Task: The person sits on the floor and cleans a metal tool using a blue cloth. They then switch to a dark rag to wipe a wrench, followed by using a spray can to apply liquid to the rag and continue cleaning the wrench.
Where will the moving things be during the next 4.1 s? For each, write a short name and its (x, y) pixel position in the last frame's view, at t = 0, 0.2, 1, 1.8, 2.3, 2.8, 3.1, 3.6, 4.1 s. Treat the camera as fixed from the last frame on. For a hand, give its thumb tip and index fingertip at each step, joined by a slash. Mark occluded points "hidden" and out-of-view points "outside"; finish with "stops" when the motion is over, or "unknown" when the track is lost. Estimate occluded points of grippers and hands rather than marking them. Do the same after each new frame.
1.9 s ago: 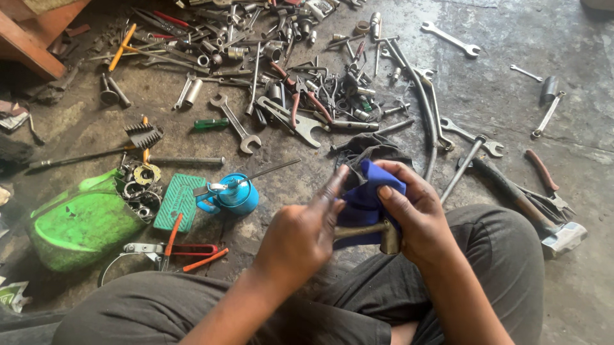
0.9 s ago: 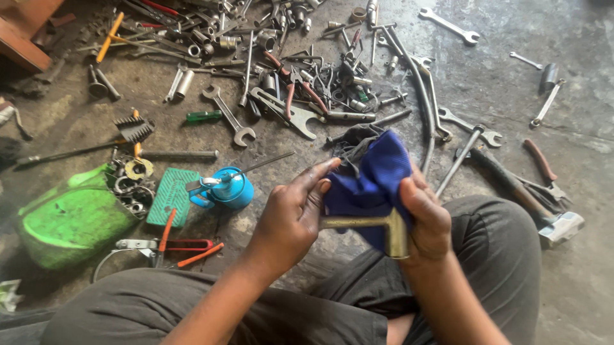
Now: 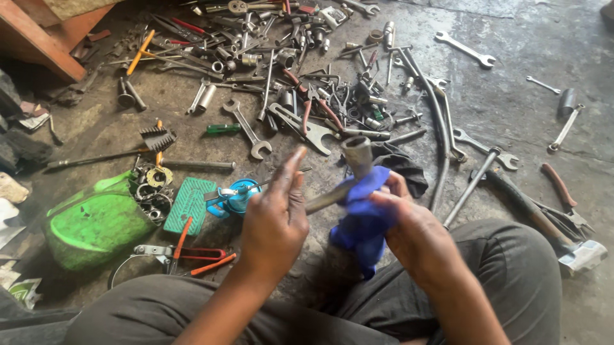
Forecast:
T-shaped metal socket wrench: (328, 198) (337, 202) (345, 207) (341, 205) (334, 203) (341, 208) (347, 214) (351, 206) (368, 233)
blue cloth: (363, 222) (359, 222) (365, 243) (376, 229) (376, 202) (362, 196) (367, 207) (369, 242) (386, 207)
left hand: (301, 181)/(302, 149) (313, 185)/(312, 153) (320, 192)/(320, 166) (313, 187)/(315, 169) (313, 202)/(308, 168) (321, 199)/(320, 172) (326, 209)/(328, 169) (331, 201)/(328, 156) (360, 226)/(369, 178)
right hand: (405, 201)/(371, 193) (372, 211)/(377, 197) (383, 203)/(375, 196) (412, 182)/(396, 181) (404, 179)/(388, 176) (374, 188)/(379, 177) (380, 197)/(368, 184) (377, 202)/(374, 180) (404, 197)/(405, 171)

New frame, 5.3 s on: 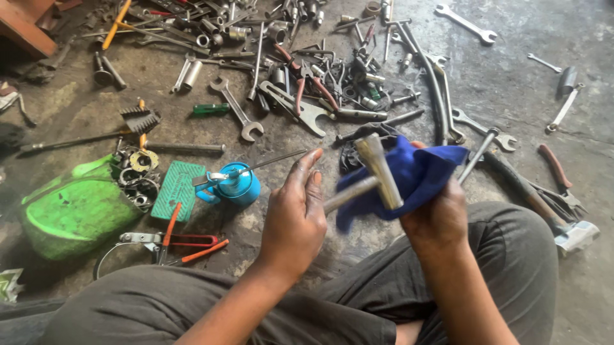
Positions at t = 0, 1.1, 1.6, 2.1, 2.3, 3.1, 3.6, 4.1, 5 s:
T-shaped metal socket wrench: (349, 194) (317, 169) (327, 157) (341, 153) (345, 159) (359, 157) (337, 183) (318, 157) (304, 171)
blue cloth: (408, 179) (389, 143) (385, 166) (331, 176) (342, 181) (348, 175) (345, 219) (351, 210) (319, 186)
left hand: (321, 173)/(319, 146) (298, 152)/(313, 149) (305, 155)/(311, 170) (323, 158)/(309, 158) (329, 155)/(316, 149) (353, 180)/(311, 135) (319, 157)/(300, 116) (273, 127)/(243, 91) (273, 151)/(263, 142)
right hand: (441, 158)/(415, 145) (464, 158)/(449, 149) (410, 157)/(396, 145) (334, 171)/(322, 160) (348, 168)/(334, 156) (361, 175)/(348, 164) (352, 183)/(342, 166) (364, 174)/(363, 154) (328, 187)/(325, 151)

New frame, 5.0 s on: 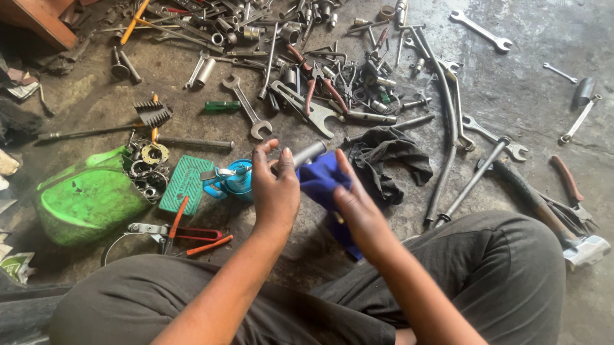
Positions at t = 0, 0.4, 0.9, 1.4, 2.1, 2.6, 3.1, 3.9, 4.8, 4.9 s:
T-shaped metal socket wrench: (315, 172) (314, 173) (340, 173) (342, 166) (321, 164) (251, 175) (55, 242) outside hidden hidden
blue cloth: (329, 188) (322, 182) (340, 212) (343, 211) (335, 215) (386, 205) (384, 207) (362, 204) (320, 200) (333, 162)
left hand: (286, 151)/(276, 142) (285, 151)/(278, 145) (327, 158)/(310, 133) (321, 159)/(291, 110) (288, 146)/(272, 124) (217, 134)/(216, 130) (40, 225)/(27, 198) outside (265, 213)/(249, 167) (337, 189)/(323, 159)
right hand: (338, 189)/(337, 153) (327, 208)/(327, 156) (340, 179)/(350, 169) (350, 190)/(361, 179) (336, 197)/(340, 191) (423, 159)/(407, 157) (421, 160)/(406, 156) (411, 156)/(385, 152) (370, 145)/(349, 142) (375, 133)/(354, 132)

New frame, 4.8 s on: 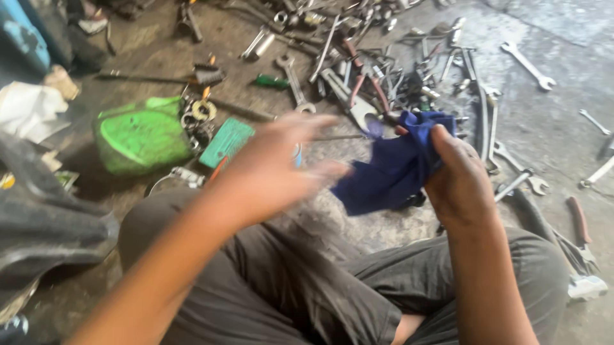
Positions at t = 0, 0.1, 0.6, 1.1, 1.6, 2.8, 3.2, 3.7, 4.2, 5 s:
blue cloth: (395, 168) (424, 131) (412, 136) (400, 122) (402, 125) (492, 182) (474, 264) stops
dark grey rag: (408, 196) (408, 196) (408, 196) (408, 196) (408, 196) (408, 196) (408, 196) (437, 148) (476, 146) (456, 150)
left hand: (343, 169)/(330, 127) (410, 162)/(394, 136) (404, 121)/(398, 138) (409, 133)/(400, 127) (387, 113)/(378, 105) (432, 179)/(424, 155) (442, 284)/(450, 276) (414, 208)/(406, 208) (428, 128)/(427, 134) (406, 107)/(400, 116)
right hand: (441, 132)/(418, 127) (450, 121)/(427, 118) (462, 122)/(451, 119) (394, 152)/(399, 131) (419, 155)/(419, 142) (491, 175)/(472, 168) (484, 174)/(495, 169) (433, 147)/(428, 141) (498, 135)/(477, 134) (462, 155)/(447, 159)

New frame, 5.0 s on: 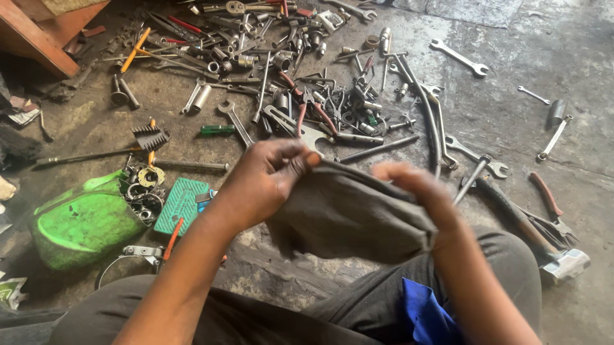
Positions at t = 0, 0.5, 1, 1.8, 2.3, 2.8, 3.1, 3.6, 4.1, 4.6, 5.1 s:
dark grey rag: (353, 215) (299, 247) (312, 231) (374, 161) (362, 158) (366, 191) (373, 176) (398, 173) (287, 219) (340, 170) (361, 186)
left hand: (316, 159)/(316, 165) (422, 276)/(426, 272) (444, 325)/(462, 304) (402, 258)/(405, 240) (439, 297)/(448, 274) (336, 146)/(332, 164) (317, 164)/(307, 163) (321, 185)/(309, 172) (326, 164)/(336, 175) (326, 189)/(318, 173) (326, 197)/(332, 180)
right hand: (394, 184)/(383, 189) (330, 235)/(317, 232) (313, 208)/(307, 195) (378, 195)/(376, 170) (371, 222)/(369, 185) (358, 226)/(362, 193) (365, 202)/(357, 171) (390, 171)/(391, 144) (329, 249)/(311, 201) (344, 192)/(350, 147) (418, 156)/(415, 151)

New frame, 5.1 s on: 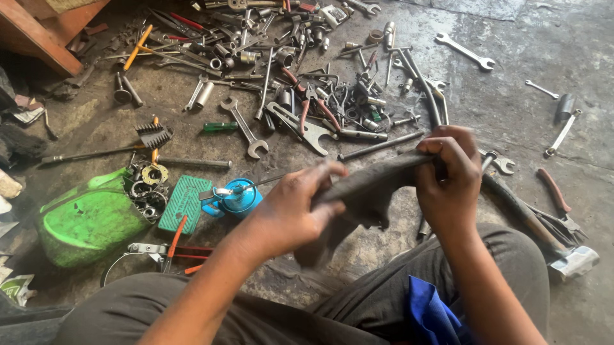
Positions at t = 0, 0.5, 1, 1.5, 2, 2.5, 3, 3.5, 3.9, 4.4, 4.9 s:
dark grey rag: (363, 199) (369, 188) (315, 190) (359, 218) (497, 205) (400, 191) (396, 199) (404, 187) (410, 179) (368, 207) (392, 209)
large double open-ended wrench: (244, 127) (244, 127) (244, 127) (244, 127) (244, 127) (244, 127) (244, 127) (249, 120) (262, 101) (355, 169) (371, 190)
left hand: (329, 203)/(334, 186) (348, 221)/(343, 223) (357, 223)/(357, 197) (390, 294)/(415, 266) (283, 218)/(270, 209) (238, 142)/(224, 140) (256, 135)/(238, 141) (272, 139)/(254, 138) (262, 133)/(263, 133) (349, 209)/(359, 203) (369, 226)/(374, 229)
right hand: (423, 160)/(420, 155) (397, 164)/(398, 156) (339, 205)/(328, 211) (327, 206)/(321, 207) (333, 177)/(329, 173) (350, 168)/(348, 160) (349, 198)/(349, 173) (359, 178)/(361, 167) (370, 177)/(375, 162) (355, 196)/(340, 190) (362, 192)/(364, 176)

